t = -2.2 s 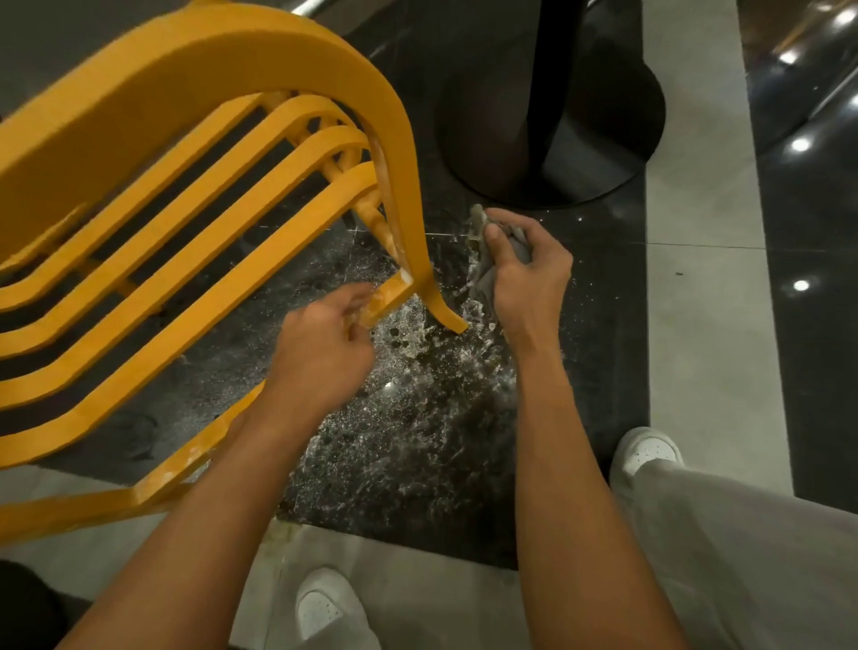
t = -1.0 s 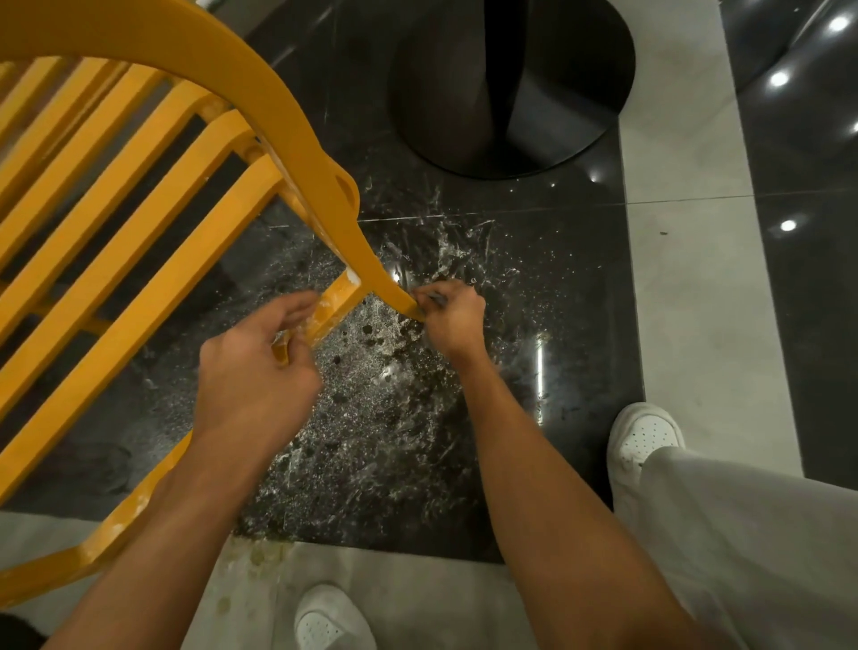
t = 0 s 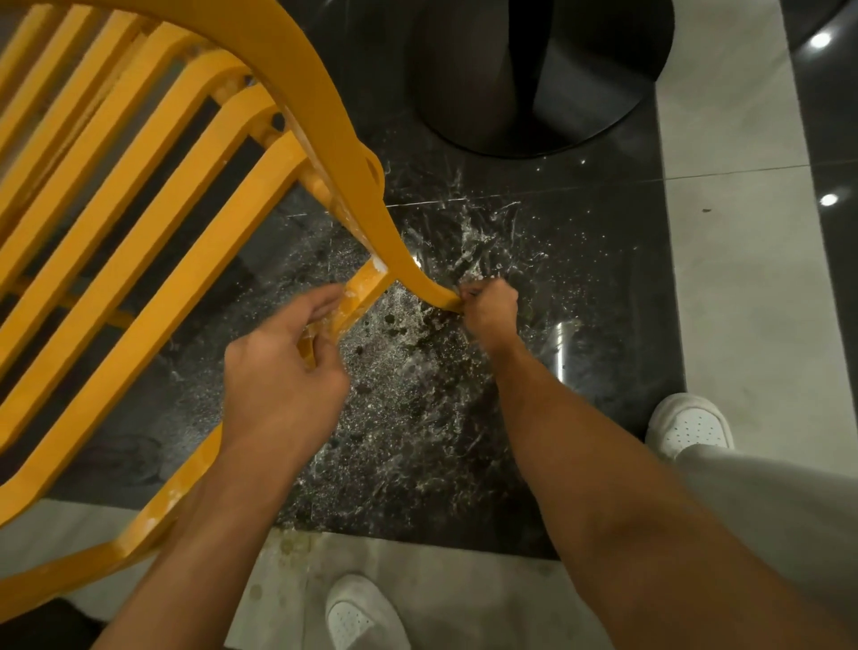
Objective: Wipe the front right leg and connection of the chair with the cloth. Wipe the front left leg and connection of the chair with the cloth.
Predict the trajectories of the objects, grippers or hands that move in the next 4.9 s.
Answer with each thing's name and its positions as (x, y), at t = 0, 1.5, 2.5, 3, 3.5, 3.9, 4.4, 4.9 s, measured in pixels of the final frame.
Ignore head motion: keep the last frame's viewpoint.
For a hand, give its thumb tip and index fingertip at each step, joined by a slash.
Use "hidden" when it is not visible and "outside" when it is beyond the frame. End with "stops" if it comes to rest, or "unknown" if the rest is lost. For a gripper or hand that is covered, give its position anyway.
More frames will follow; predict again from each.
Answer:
gray cleaning cloth: (468, 298) (384, 402) (301, 195) (334, 198) (343, 203) (300, 241) (352, 238) (364, 262)
left hand: (336, 311)/(338, 260) (311, 353)/(290, 342) (220, 126)/(182, 66) (270, 134)/(254, 107) (283, 138)/(267, 114) (235, 198)/(230, 158) (302, 175)/(292, 153) (317, 195)/(305, 177)
right hand: (473, 297)/(463, 298) (366, 364)/(326, 318) (389, 33)/(342, 21) (290, 12)/outside (296, 10)/outside outside outside outside

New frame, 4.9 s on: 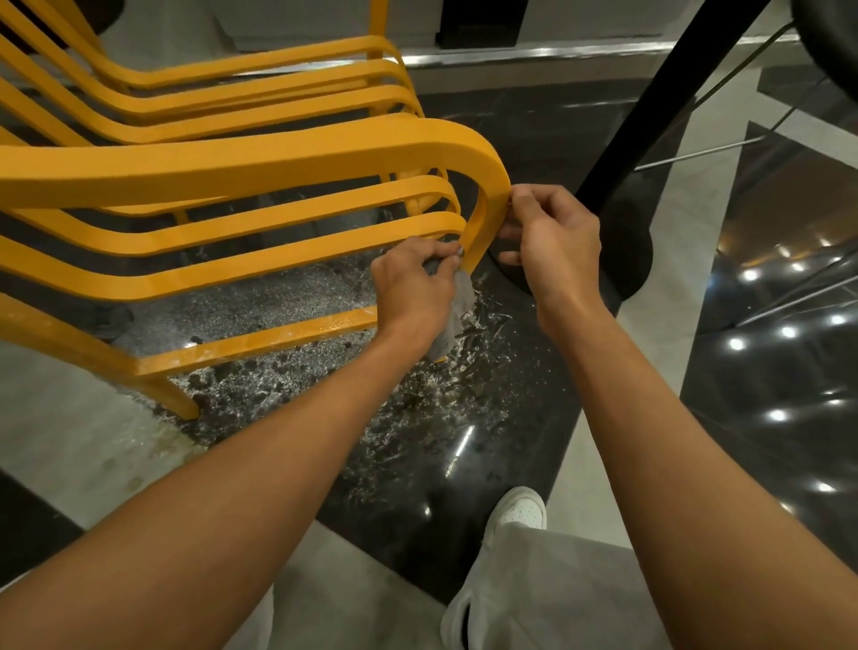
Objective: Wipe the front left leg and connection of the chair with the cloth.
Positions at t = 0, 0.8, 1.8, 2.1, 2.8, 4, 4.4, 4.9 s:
gray cleaning cloth: (452, 295) (429, 320) (437, 334) (434, 364) (452, 333) (451, 336) (468, 312) (439, 360)
left hand: (454, 253)/(453, 242) (422, 275)/(426, 268) (421, 287)/(425, 285) (425, 308)/(429, 310) (435, 291)/(432, 289) (444, 285)/(443, 278) (447, 262)/(447, 256) (438, 314)/(440, 309)
right hand: (521, 185)/(504, 191) (511, 171)/(499, 174) (512, 168)/(498, 174) (511, 171)/(497, 176) (509, 169)/(493, 179) (510, 167)/(491, 177) (508, 167)/(489, 179) (512, 166)/(495, 174)

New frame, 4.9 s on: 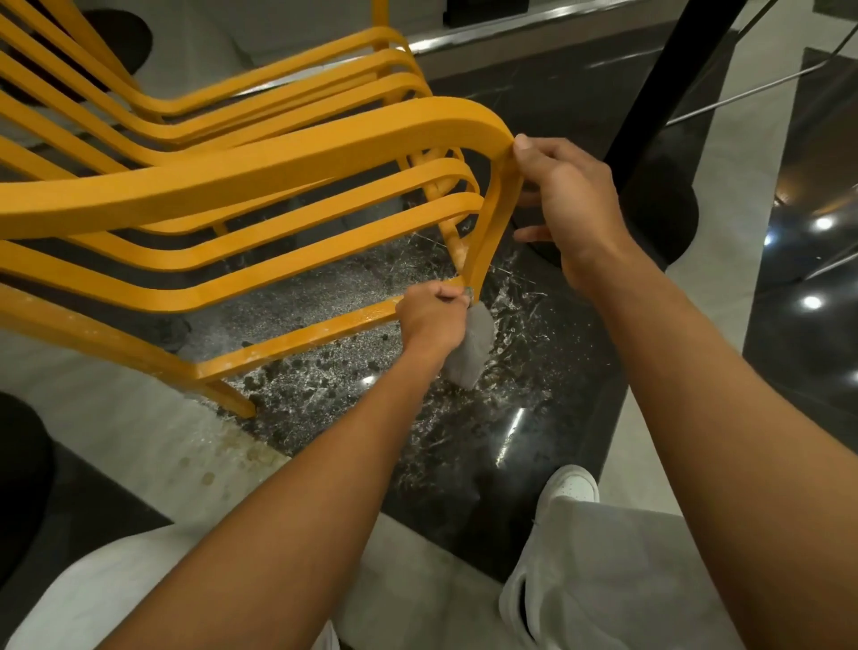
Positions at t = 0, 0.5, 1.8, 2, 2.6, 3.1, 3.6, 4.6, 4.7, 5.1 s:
gray cleaning cloth: (471, 342) (435, 346) (394, 306) (398, 314) (406, 359) (427, 351) (426, 339) (435, 319) (436, 305) (436, 298)
left hand: (465, 297)/(467, 291) (426, 297)/(423, 290) (369, 269)/(367, 257) (372, 276)/(374, 262) (401, 327)/(401, 325) (412, 318)/(415, 303) (405, 307)/(414, 289) (418, 300)/(415, 293) (414, 295)/(414, 290) (396, 317)/(391, 294)
right hand: (522, 135)/(506, 146) (425, 289)/(418, 315) (408, 262)/(404, 261) (413, 259)/(412, 253) (402, 342)/(406, 337) (417, 330)/(420, 318) (430, 315)/(432, 307) (437, 306)/(431, 296) (445, 291)/(444, 281) (439, 278)/(442, 277)

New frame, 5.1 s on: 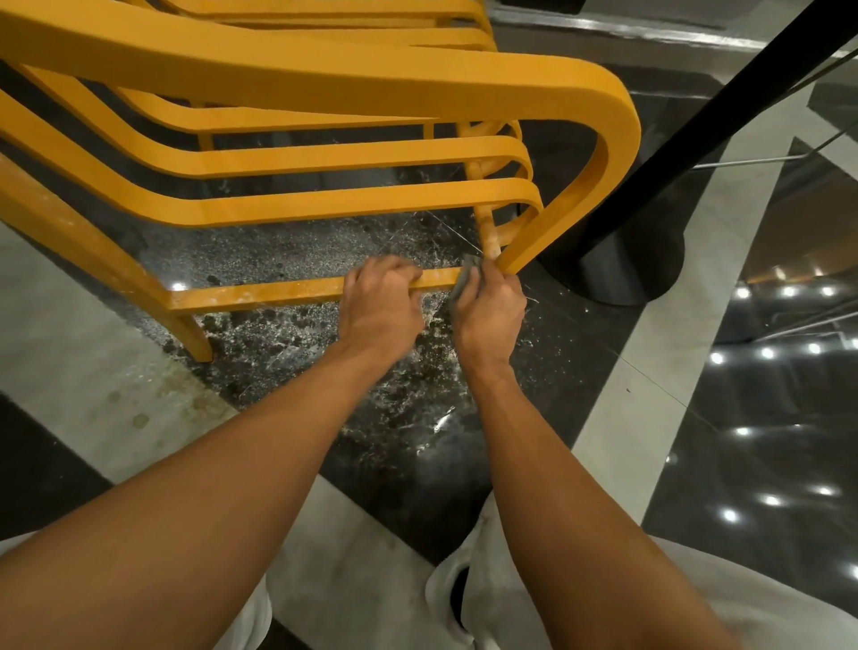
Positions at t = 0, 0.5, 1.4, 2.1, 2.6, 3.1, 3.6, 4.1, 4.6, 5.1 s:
gray cleaning cloth: (464, 281) (462, 287) (456, 286) (445, 290) (422, 297) (434, 286) (432, 290) (419, 286) (416, 290) (404, 294)
left hand: (419, 292)/(418, 266) (410, 290)/(411, 266) (388, 287)/(389, 261) (357, 289)/(351, 267) stops
right hand: (475, 262)/(474, 261) (473, 268)/(466, 264) (464, 267)/(459, 265) (446, 270)/(444, 269) (423, 275)/(421, 275) (438, 268)/(437, 272) (427, 273)/(431, 271) (417, 267)/(418, 269) (412, 272)/(410, 277) (407, 276)/(399, 283)

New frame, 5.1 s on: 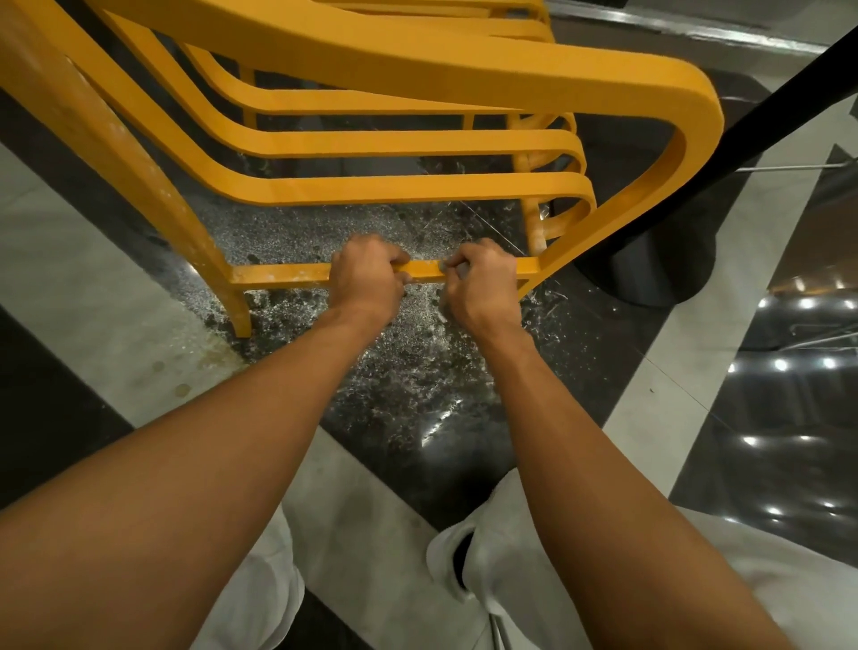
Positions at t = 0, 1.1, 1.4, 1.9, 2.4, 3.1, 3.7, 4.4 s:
gray cleaning cloth: (452, 281) (442, 282) (445, 281) (431, 281) (439, 286) (421, 279) (420, 281) (400, 288)
left hand: (404, 272)/(401, 253) (374, 272)/(370, 249) (371, 268)/(369, 249) (371, 268)/(368, 250) (373, 271)/(370, 252) (357, 270)/(348, 251) (341, 272)/(341, 253) (333, 268)/(334, 252)
right hand: (456, 264)/(448, 270) (446, 263)/(442, 270) (448, 271)/(440, 273) (432, 257)/(430, 262) (441, 260)/(435, 264) (421, 257)/(416, 262) (420, 261)/(415, 266) (396, 266)/(393, 273)

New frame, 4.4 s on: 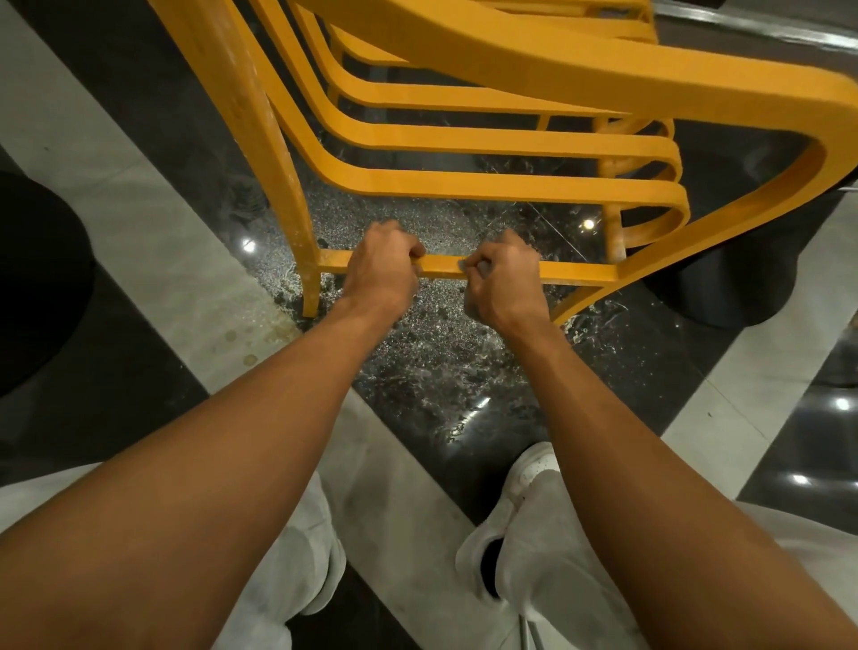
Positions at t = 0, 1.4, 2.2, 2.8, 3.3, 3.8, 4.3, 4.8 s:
gray cleaning cloth: (476, 284) (468, 280) (454, 283) (436, 277) (449, 279) (423, 279) (431, 281) (418, 271)
left hand: (413, 259)/(414, 244) (410, 264)/(404, 244) (395, 262)/(396, 241) (396, 263)/(390, 240) (388, 264)/(382, 241) (370, 266)/(377, 245) (354, 270)/(366, 247) (357, 264)/(365, 245)
right hand: (475, 262)/(470, 269) (476, 250)/(470, 259) (449, 263)/(447, 269) (433, 259)/(431, 264) (454, 250)/(450, 255) (420, 260)/(415, 264) (428, 259)/(424, 268) (415, 249)/(411, 258)

